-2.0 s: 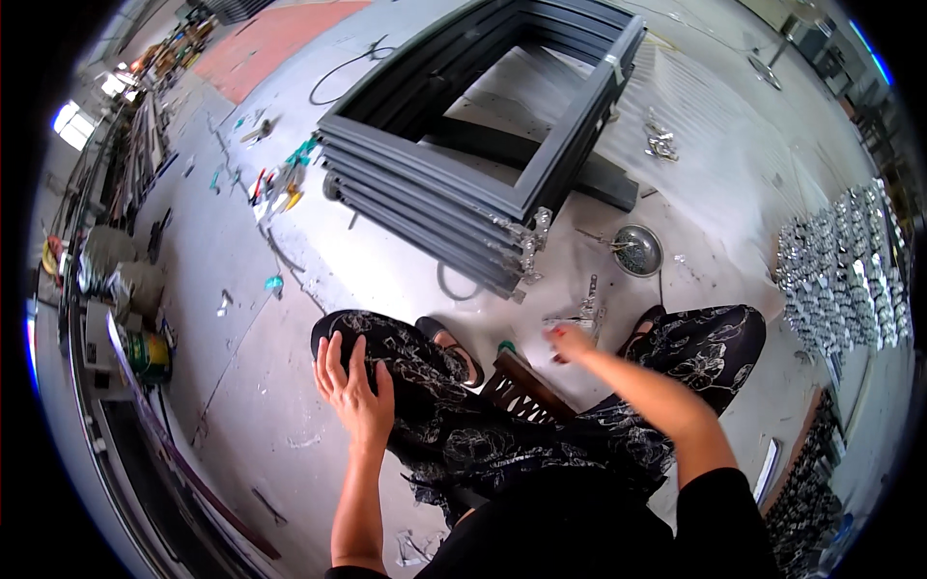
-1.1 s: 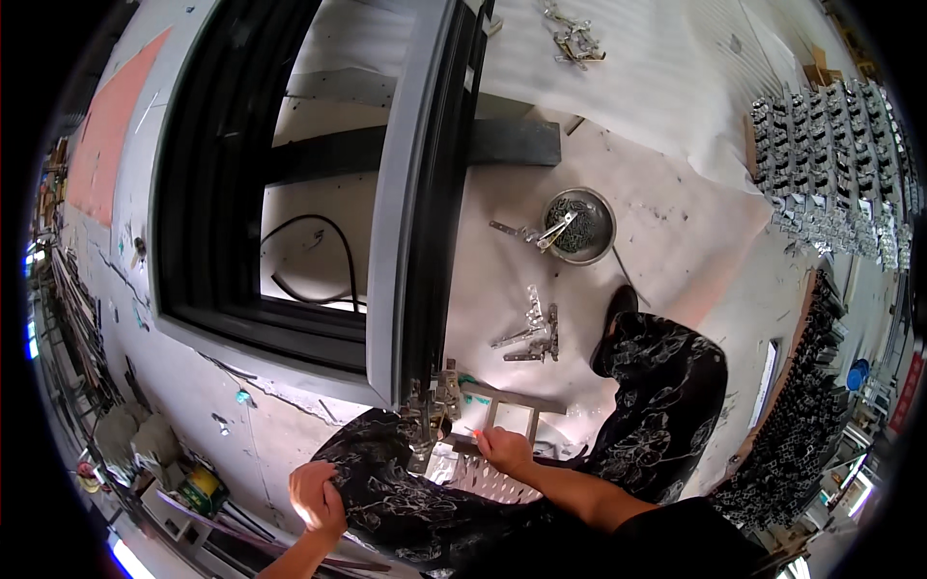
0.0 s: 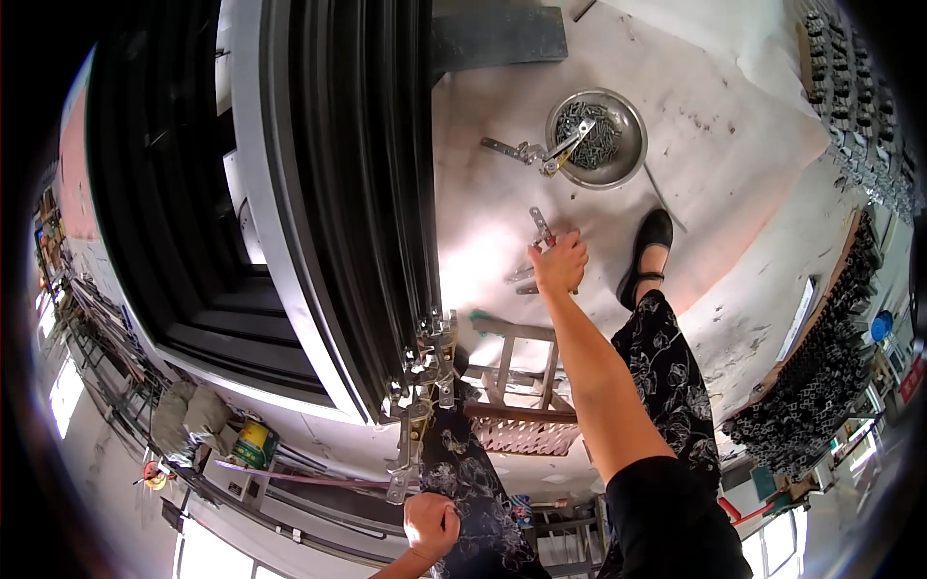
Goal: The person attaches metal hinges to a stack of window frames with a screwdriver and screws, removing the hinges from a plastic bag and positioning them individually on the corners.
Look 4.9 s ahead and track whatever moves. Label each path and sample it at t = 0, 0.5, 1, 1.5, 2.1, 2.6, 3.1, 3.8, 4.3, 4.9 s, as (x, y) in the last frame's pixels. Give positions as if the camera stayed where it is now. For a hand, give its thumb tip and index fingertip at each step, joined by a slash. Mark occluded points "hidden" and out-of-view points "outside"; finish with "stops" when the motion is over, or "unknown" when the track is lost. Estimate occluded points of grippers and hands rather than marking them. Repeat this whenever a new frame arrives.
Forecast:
metal corner hinge: (543, 239) (544, 263) (704, 295) (898, 274) hidden hidden hidden hidden hidden hidden
metal corner hinge: (533, 285) (541, 281) (745, 317) hidden hidden hidden hidden hidden hidden hidden
left hand: (449, 510)/(450, 509) (501, 498)/(499, 501) (507, 509)/(493, 493) outside unknown
right hand: (533, 247)/(569, 237) (533, 276)/(548, 274) (687, 303)/(698, 290) (866, 287)/(876, 283) unknown

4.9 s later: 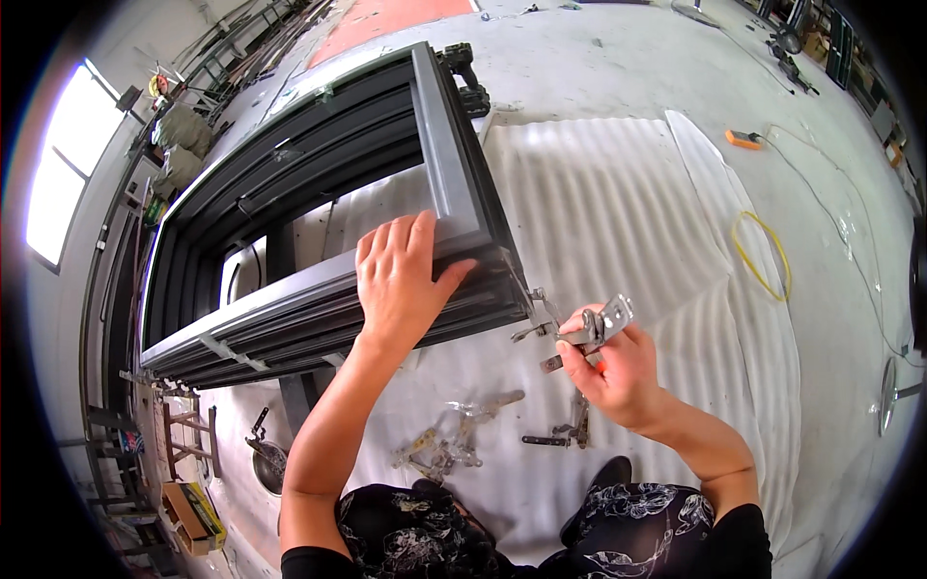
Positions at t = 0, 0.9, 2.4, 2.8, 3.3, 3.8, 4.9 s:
metal corner hinge: (579, 330) (565, 355) (517, 233) stops
metal corner hinge: (478, 408) (478, 408) (478, 408) (478, 408) (478, 408) (478, 408) (497, 421)
left hand: (461, 262)/(429, 216) (468, 264)/(434, 220) (469, 271)/(433, 219) (464, 271)/(433, 216) (475, 275)/(432, 218) (477, 251)/(437, 206) (461, 383)/(452, 349)
right hand: (565, 347)/(568, 331) (558, 364)/(562, 354) (539, 294)/(547, 254) (560, 314)/(558, 301) (565, 251)/(560, 231) (540, 357)/(537, 348) (520, 419)/(523, 419)

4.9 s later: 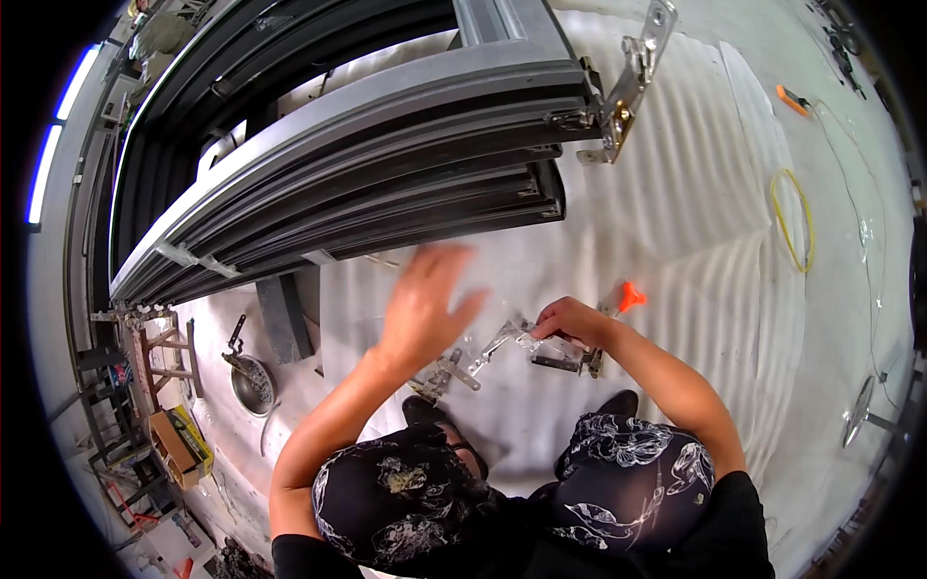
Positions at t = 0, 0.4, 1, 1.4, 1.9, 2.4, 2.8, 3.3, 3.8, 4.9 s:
metal corner hinge: (513, 339) (531, 355) (570, 305) (573, 317) (649, 285) (595, 245) (582, 241) (592, 247) (590, 242) (561, 192)
left hand: (484, 294)/(478, 249) (522, 318)/(521, 310) (522, 342)/(516, 320) (550, 341)/(552, 345) (508, 251)/(503, 207) (472, 210)/(471, 163) (476, 209)/(478, 166) (474, 208)/(476, 163) (473, 212)/(474, 164) (479, 202)/(472, 170)
right hand: (536, 336)/(537, 336) (539, 360)/(544, 359) (580, 278)/(571, 293) (568, 331)/(557, 298) (601, 279)/(613, 267) (584, 269)/(586, 244) (582, 264)/(586, 248) (581, 261)/(591, 249) (574, 249)/(587, 240) (570, 219)/(581, 207)

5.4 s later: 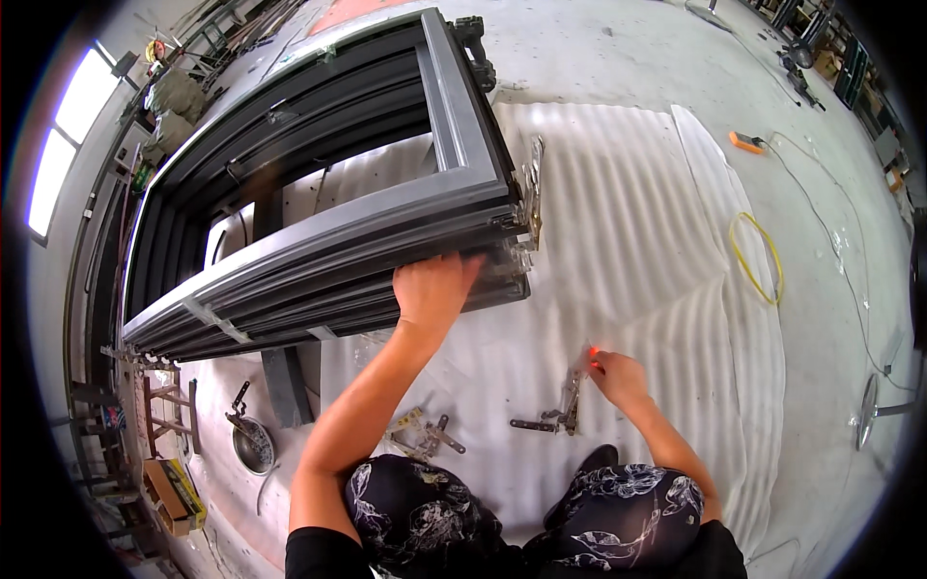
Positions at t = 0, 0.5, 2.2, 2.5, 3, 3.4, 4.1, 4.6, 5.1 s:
metal corner hinge: (559, 415) (559, 415) (559, 415) (556, 409) (536, 398) (511, 390) (528, 402) (560, 365) (560, 365)
metal corner hinge: (517, 258) (519, 256) (523, 292) stops
metal corner hinge: (439, 436) (439, 436) (439, 436) (439, 436) (439, 436) (439, 436) (440, 436) (440, 417) (488, 406)
left hand: (475, 259)/(450, 252) (474, 255)/(454, 243) (456, 289)/(446, 276) (451, 374)/(450, 360) (487, 387)/(491, 393) (486, 379)/(495, 385) (432, 428)/(426, 419) (433, 404)/(434, 402) (489, 389)/(491, 386)
right hand: (592, 367)/(595, 362) (503, 277)/(520, 274) (559, 320)/(561, 311) (551, 431)/(551, 424) (545, 418)/(539, 398) (528, 408)/(524, 381) (540, 401)/(538, 399) (580, 392)/(588, 381) (507, 420)/(508, 411)

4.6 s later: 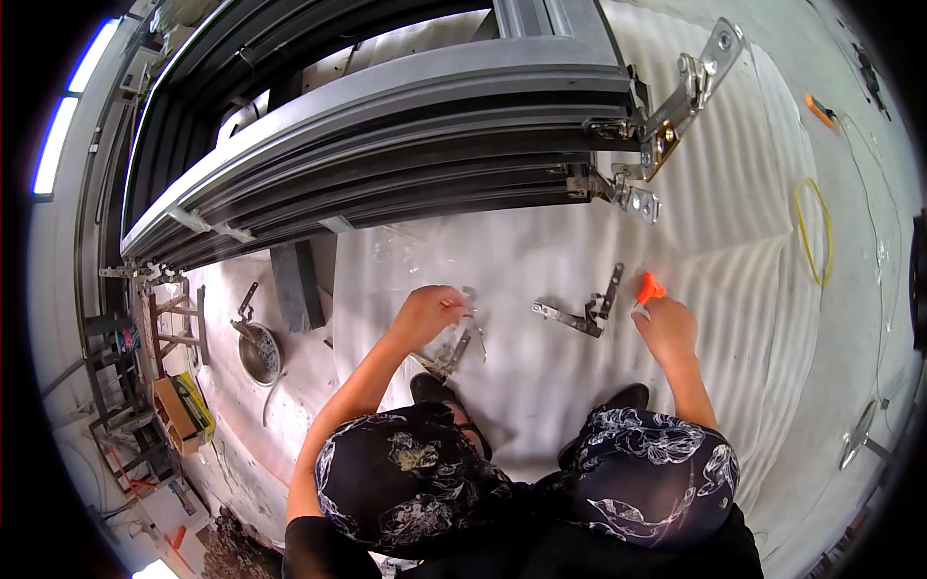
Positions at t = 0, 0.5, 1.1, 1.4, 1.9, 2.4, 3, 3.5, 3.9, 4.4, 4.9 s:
metal corner hinge: (469, 330) (541, 333) (567, 316) (566, 319) (559, 324) (587, 312) (615, 271) (590, 272) (584, 272) (583, 267) (589, 204)
left hand: (463, 313)/(464, 310) (539, 307)/(541, 304) (519, 309)/(521, 309) (538, 303)/(538, 303) (536, 273)/(528, 285) (530, 245)/(528, 266) (514, 212)/(516, 188) (538, 218)/(526, 180) (541, 212)/(526, 176) (555, 217)/(526, 182) (550, 201)/(524, 180)
right hand: (628, 322)/(638, 311) (551, 345)/(552, 334) (580, 305)/(581, 301) (559, 325)/(561, 305) (552, 329)/(555, 295) (578, 320)/(566, 304) (604, 264)/(611, 219) (600, 269)/(603, 224) (597, 275)/(600, 231) (586, 267)/(592, 226) (577, 215)/(588, 197)

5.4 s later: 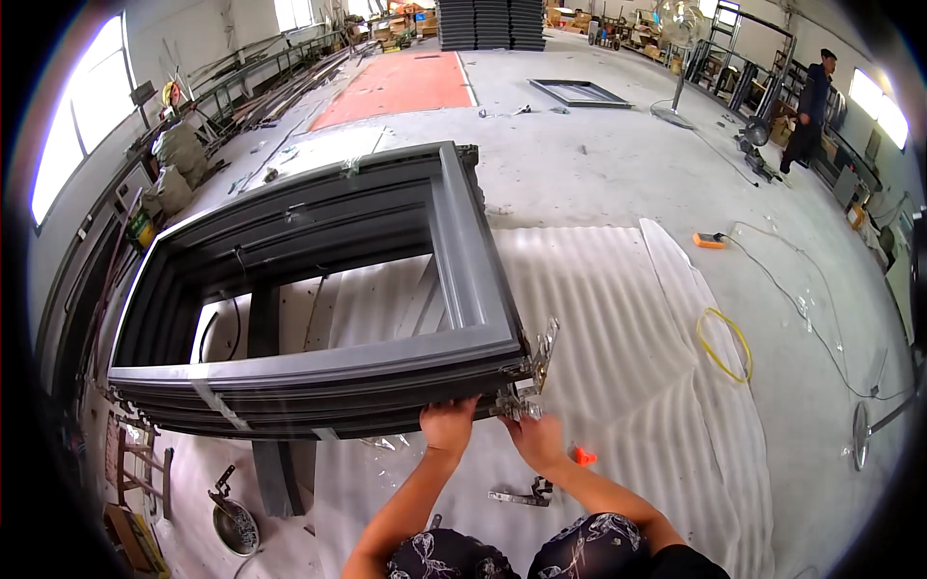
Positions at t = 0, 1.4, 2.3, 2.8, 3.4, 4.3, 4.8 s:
metal corner hinge: hidden (499, 496) (476, 517) (496, 471) (531, 469) (512, 479) (512, 473)
left hand: (482, 396)/(467, 395) (494, 502)/(493, 491) (481, 511)/(475, 505) (499, 480)/(495, 468) (498, 469)/(497, 453) (495, 463)/(493, 461) (518, 484)/(513, 475)
right hand: (505, 418)/(515, 412) (486, 520)/(491, 489) (496, 382)/(498, 388) (529, 454)/(529, 442) (527, 482)/(532, 473) (540, 489)/(545, 475) (523, 494)/(524, 471)

